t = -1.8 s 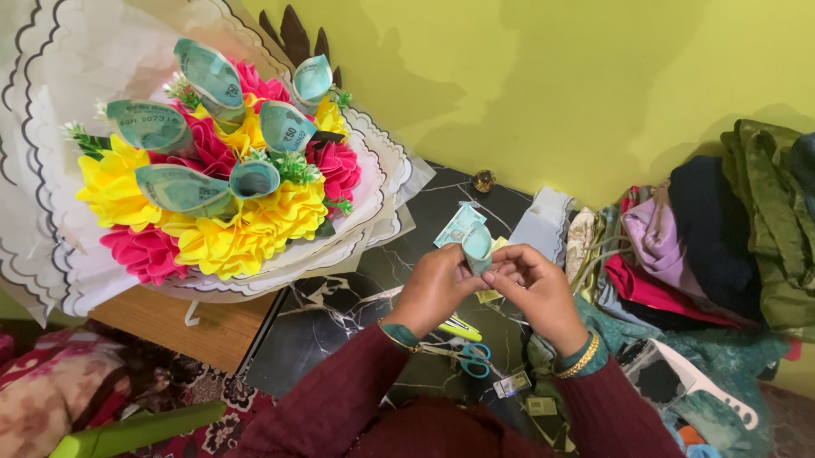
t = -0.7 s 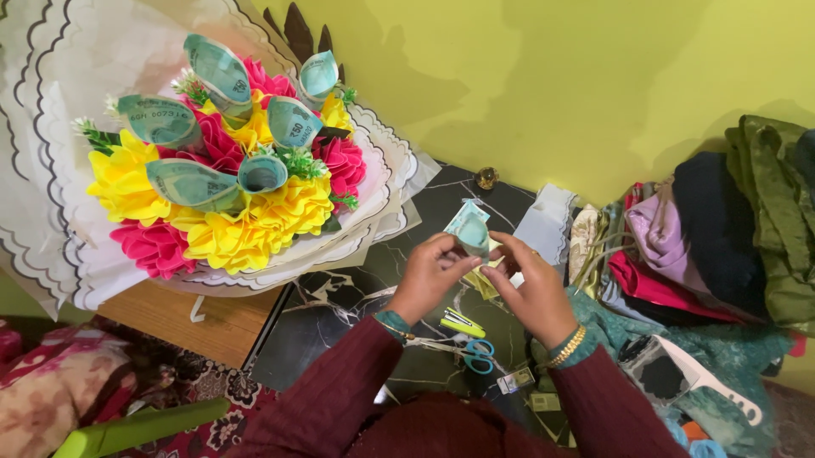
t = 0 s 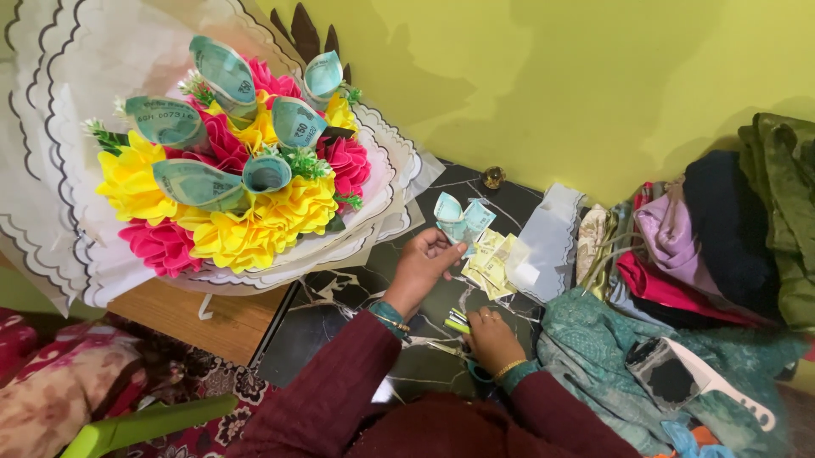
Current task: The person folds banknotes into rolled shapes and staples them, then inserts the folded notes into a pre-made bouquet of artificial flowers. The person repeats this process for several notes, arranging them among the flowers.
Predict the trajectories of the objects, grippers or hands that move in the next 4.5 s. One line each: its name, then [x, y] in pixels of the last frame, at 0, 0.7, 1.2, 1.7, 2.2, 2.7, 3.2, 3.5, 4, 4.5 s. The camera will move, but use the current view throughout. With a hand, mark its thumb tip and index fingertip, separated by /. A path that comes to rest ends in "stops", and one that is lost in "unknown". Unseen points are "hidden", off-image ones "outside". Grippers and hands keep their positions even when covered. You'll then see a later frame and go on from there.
teal 50-rupee banknote: [450, 218] [452, 220] [450, 219] [457, 226] [458, 225] [471, 230] [470, 239] [457, 233] [442, 259] [382, 307]
lime green stapler: [458, 322] [486, 272] [483, 276] [481, 275] [486, 272] [488, 267] [488, 272] [474, 285] [466, 328] [458, 388]
left hand: [464, 247]/[460, 247] [466, 249]/[461, 248] [465, 249]/[461, 245] [467, 254]/[464, 248] [471, 254]/[468, 247] [488, 274]/[481, 251] [492, 272]/[486, 254] [472, 256]/[468, 242] [452, 294]/[443, 276] [394, 349]/[385, 327]
right hand: [465, 338]/[470, 317] [489, 287]/[487, 263] [485, 287]/[485, 261] [483, 289]/[484, 262] [487, 285]/[486, 261] [491, 280]/[492, 259] [493, 284]/[494, 263] [480, 297]/[482, 274] [471, 333]/[474, 312] [437, 306]/[429, 292]

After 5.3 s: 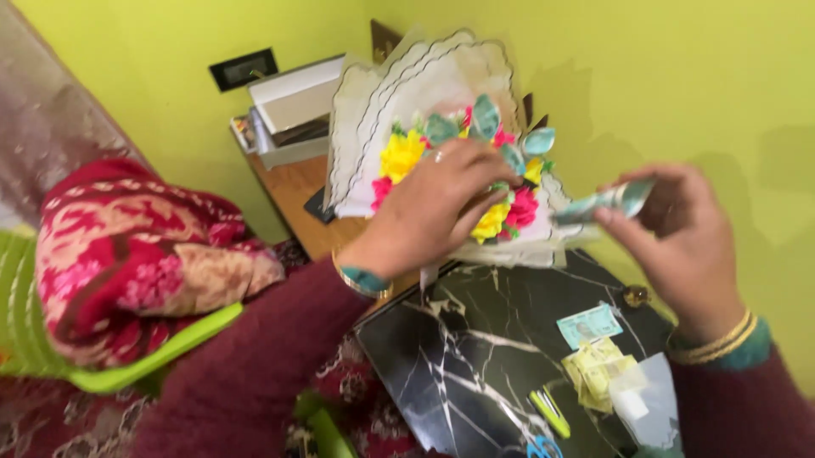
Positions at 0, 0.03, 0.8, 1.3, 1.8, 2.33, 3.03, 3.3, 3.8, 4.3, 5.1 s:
teal 50-rupee banknote: [609, 202] [610, 182] [542, 88] [534, 96] [537, 77] [535, 91] [513, 95] [513, 98] [509, 94] [526, 89] [526, 89]
left hand: [498, 204]/[506, 181] [503, 188]/[512, 166] [478, 105]/[507, 99] [482, 94]/[507, 76] [483, 92]/[521, 64] [490, 88]/[523, 62] [489, 80]/[491, 71] [490, 79]/[488, 74] [488, 75]/[488, 62] [502, 95]/[502, 81] [572, 348]/[574, 329]
right hand: [604, 218]/[628, 181] [602, 197]/[628, 161] [534, 106]/[537, 88] [537, 117]/[529, 95] [534, 100]/[527, 79] [528, 117]/[522, 96] [506, 121]/[498, 85] [517, 94]/[510, 77] [517, 90]/[512, 76] [599, 116]/[598, 103] [594, 355]/[598, 340]

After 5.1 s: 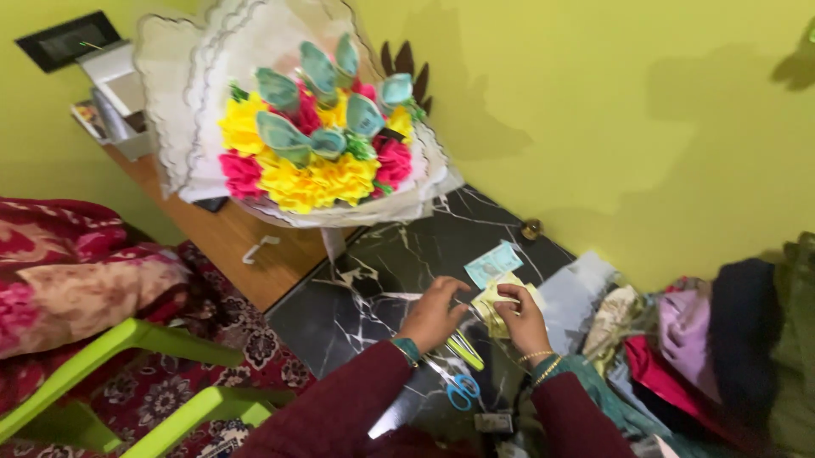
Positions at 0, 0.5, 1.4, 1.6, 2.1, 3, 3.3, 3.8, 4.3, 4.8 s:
teal 50-rupee banknote: [493, 265] [490, 263] [494, 248] [472, 302] [457, 341] [438, 362] [442, 359] [451, 359] [425, 389] [435, 386]
left hand: [466, 309]/[467, 290] [465, 313]/[468, 302] [452, 307]/[445, 291] [459, 306]/[446, 293] [445, 322]/[437, 312] [445, 343]/[425, 308] [446, 345]/[427, 310] [421, 330]/[405, 303] [422, 325]/[422, 315] [438, 336]/[438, 320]
right hand: [497, 305]/[500, 290] [501, 284]/[514, 267] [517, 249]/[521, 247] [495, 286]/[499, 288] [486, 318]/[493, 302] [461, 335]/[482, 302] [466, 327]/[489, 296] [472, 329]/[486, 292] [458, 348]/[459, 333] [463, 347]/[464, 335]

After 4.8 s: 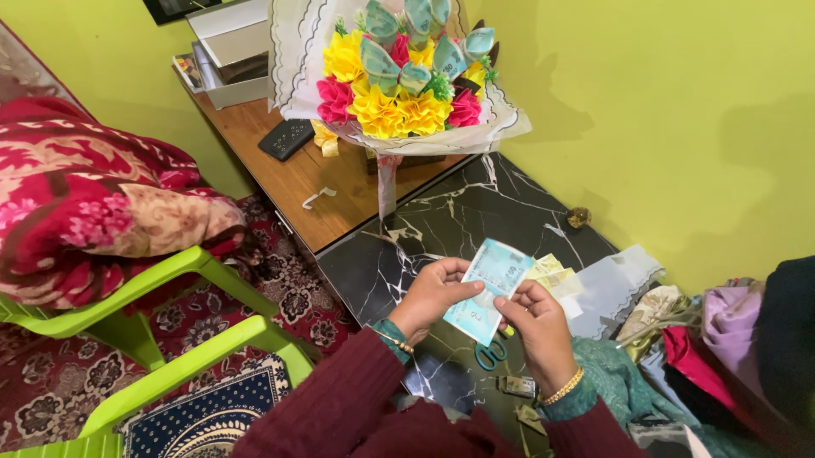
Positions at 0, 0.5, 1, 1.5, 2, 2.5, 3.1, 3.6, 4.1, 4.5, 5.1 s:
teal 50-rupee banknote: [489, 290] [490, 282] [495, 286] [485, 282] [478, 261] [493, 287] [479, 270] [487, 260] [498, 260] [496, 262] [511, 262]
left hand: [481, 284]/[481, 273] [477, 278]/[480, 268] [483, 284]/[487, 268] [474, 282]/[472, 255] [467, 264]/[464, 242] [479, 276]/[483, 266] [468, 268]/[467, 265] [480, 267]/[483, 262] [491, 280]/[491, 281] [488, 278]/[490, 281] [505, 299]/[498, 274]
right hand: [502, 299]/[503, 290] [510, 294]/[520, 272] [513, 287]/[525, 271] [527, 280]/[539, 264] [506, 290]/[500, 275] [515, 276]/[521, 263] [530, 301]/[535, 257] [503, 298]/[506, 288] [510, 276]/[522, 281] [504, 277]/[512, 274] [516, 271]/[520, 281]

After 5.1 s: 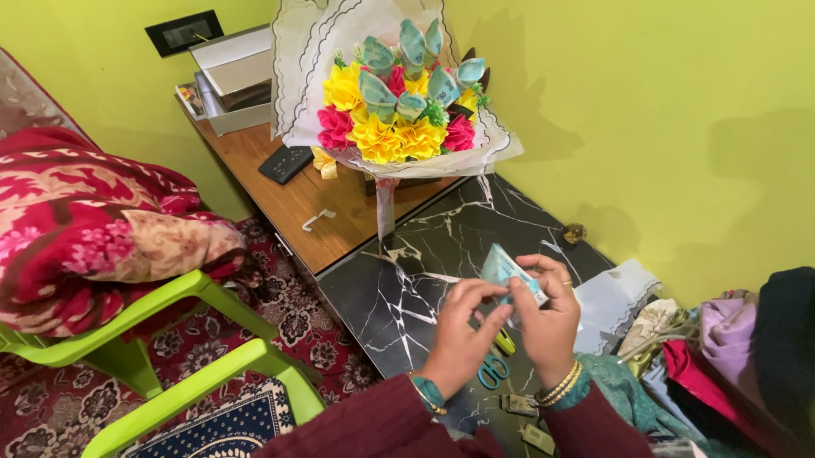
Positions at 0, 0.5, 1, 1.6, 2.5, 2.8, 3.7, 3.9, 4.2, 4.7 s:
teal 50-rupee banknote: [509, 274] [503, 261] [484, 256] [503, 256] [484, 265] [486, 259] [486, 278] [482, 274] [485, 283] [491, 279]
left hand: [505, 311]/[497, 286] [496, 307]/[486, 268] [488, 296]/[478, 273] [487, 292]/[488, 274] [482, 292]/[484, 281] [511, 296]/[488, 270] [485, 294]/[484, 262] [483, 293]/[488, 263] [475, 293]/[485, 266] [476, 277]/[485, 272]
right hand: [515, 282]/[519, 293] [500, 277]/[510, 287] [498, 278]/[504, 269] [504, 287]/[537, 248] [493, 298]/[499, 276] [498, 294]/[501, 271] [490, 299]/[490, 277] [500, 296]/[487, 281] [502, 295]/[488, 286] [511, 294]/[502, 284]

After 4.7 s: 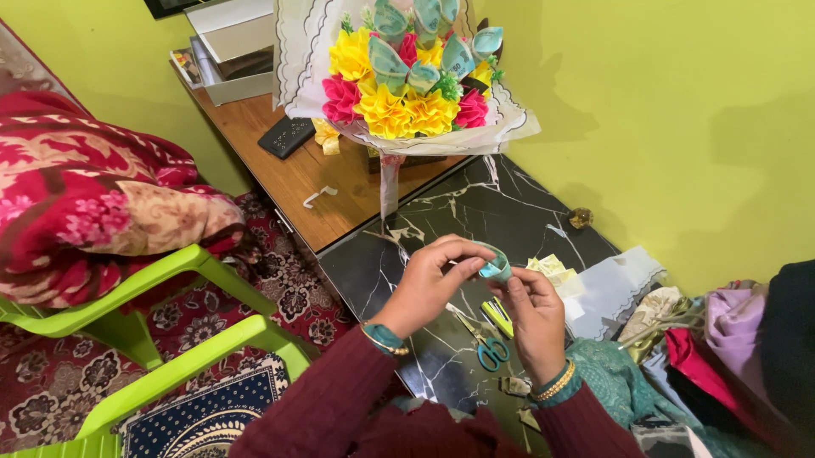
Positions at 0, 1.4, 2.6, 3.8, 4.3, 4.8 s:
teal 50-rupee banknote: [494, 265] [499, 259] [499, 251] [513, 252] [496, 255] [492, 256]
left hand: [479, 263]/[488, 257] [485, 250]/[493, 248] [493, 277]/[480, 232] [488, 279]/[492, 263] [492, 300]/[493, 287] [489, 276]/[466, 237]

